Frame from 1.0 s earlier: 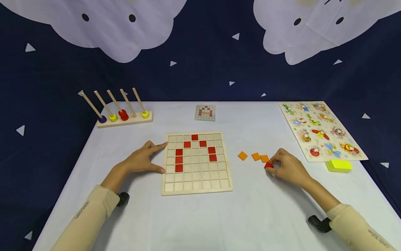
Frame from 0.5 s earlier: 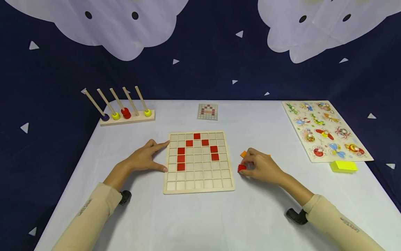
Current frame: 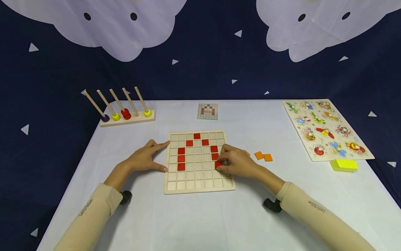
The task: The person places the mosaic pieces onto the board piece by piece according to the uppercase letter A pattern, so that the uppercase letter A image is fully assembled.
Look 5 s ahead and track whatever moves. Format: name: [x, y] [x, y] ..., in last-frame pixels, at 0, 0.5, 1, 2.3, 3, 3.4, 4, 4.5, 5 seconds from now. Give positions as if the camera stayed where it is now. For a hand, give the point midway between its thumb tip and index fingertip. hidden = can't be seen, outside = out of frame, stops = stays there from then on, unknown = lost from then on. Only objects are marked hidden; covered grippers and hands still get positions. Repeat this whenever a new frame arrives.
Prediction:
orange square mosaic tile: [247, 154] [247, 154] [247, 154] [205, 158] [189, 158] stops
orange square mosaic tile: [259, 155] [259, 155] [259, 155] [259, 155] [259, 155] [259, 155] [259, 155] [259, 155] [250, 156]
right hand: [218, 167] [216, 166] [240, 155] [207, 159] [190, 160] [193, 157] [240, 153] [261, 157] [252, 158]

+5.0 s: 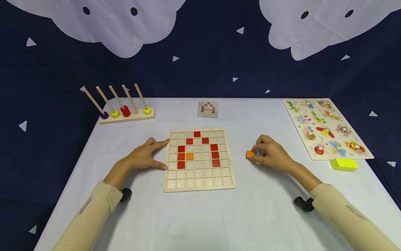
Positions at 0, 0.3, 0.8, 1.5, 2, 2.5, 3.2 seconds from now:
orange square mosaic tile: [250, 155] [231, 154] [202, 156] [199, 156] stops
orange square mosaic tile: [268, 156] [268, 156] [268, 156] [268, 156] [269, 157] [269, 159] [243, 156]
right hand: [252, 157] [232, 156] [203, 157] [203, 157] [243, 156] [270, 159] [243, 158]

